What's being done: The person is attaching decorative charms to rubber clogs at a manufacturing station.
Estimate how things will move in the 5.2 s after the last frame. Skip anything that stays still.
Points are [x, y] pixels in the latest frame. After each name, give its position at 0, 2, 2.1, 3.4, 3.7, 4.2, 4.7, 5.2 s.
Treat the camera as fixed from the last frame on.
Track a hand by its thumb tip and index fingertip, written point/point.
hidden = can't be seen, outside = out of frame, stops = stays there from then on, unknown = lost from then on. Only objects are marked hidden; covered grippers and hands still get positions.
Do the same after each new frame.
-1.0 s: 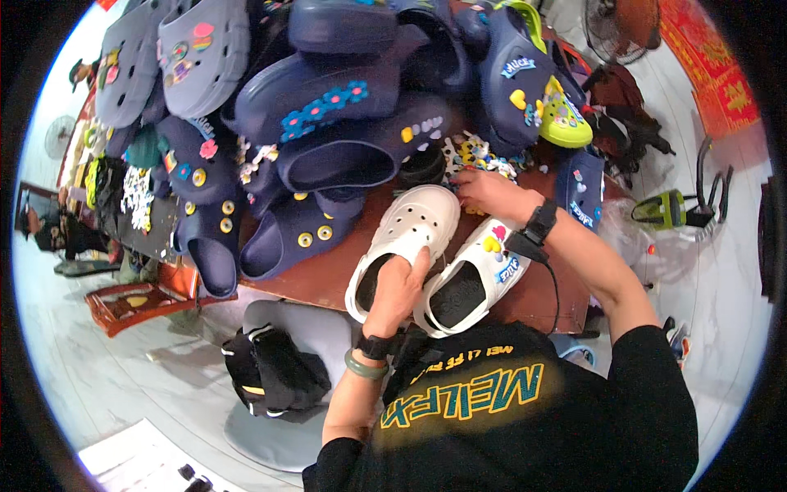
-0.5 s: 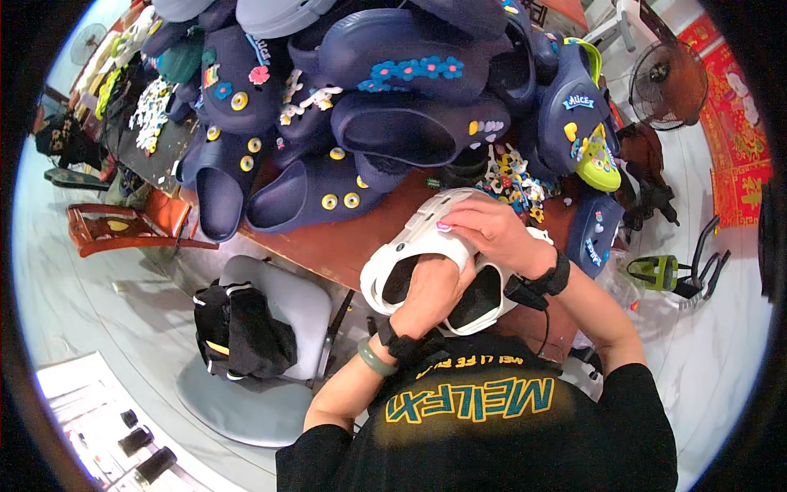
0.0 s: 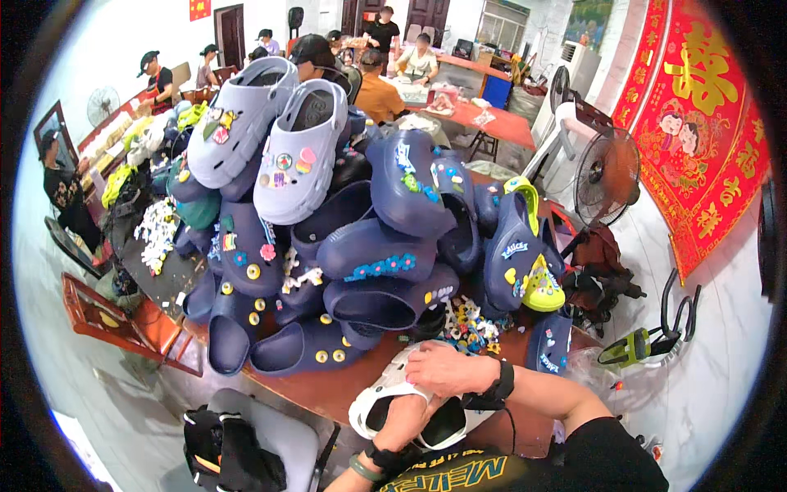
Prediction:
white clog with few charms: [393, 391] [406, 373] stops
left hand: [442, 398]/[432, 391] [381, 367]/[397, 365] [380, 367]/[396, 365] [383, 371]/[392, 374] [385, 370]/[392, 372] [393, 367]/[403, 367] [405, 355]/[408, 360] [401, 358]/[401, 368]
right hand: [427, 386]/[412, 379] [394, 381]/[395, 373] [393, 381]/[394, 373] [396, 380]/[396, 367] [397, 384]/[394, 369] [403, 385]/[406, 374] [421, 358]/[419, 357] [416, 370]/[408, 361]

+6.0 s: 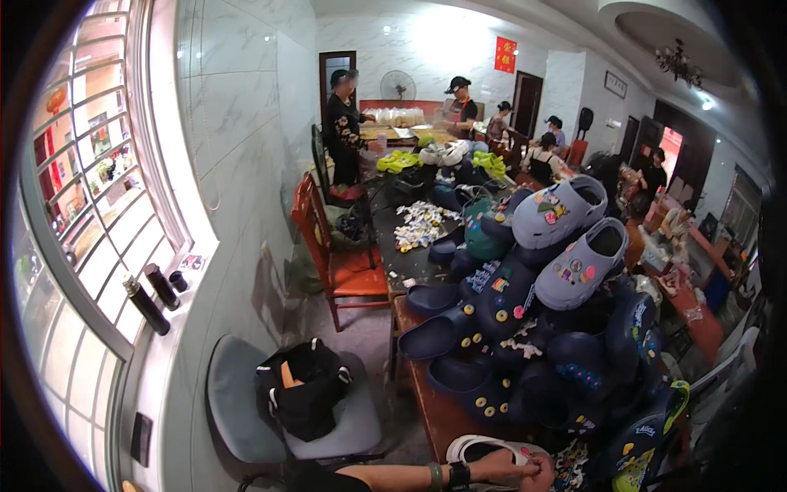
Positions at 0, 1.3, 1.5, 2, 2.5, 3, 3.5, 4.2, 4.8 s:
left hand: [528, 468]/[513, 469] [529, 470]/[531, 462] stops
right hand: [533, 463]/[535, 458] [554, 459]/[551, 462] [553, 462]/[551, 461] [553, 461]/[550, 463] [547, 466]/[551, 458] [584, 467]/[569, 465] [561, 472]/[575, 458] [563, 477]/[565, 471] [568, 471]/[569, 465]

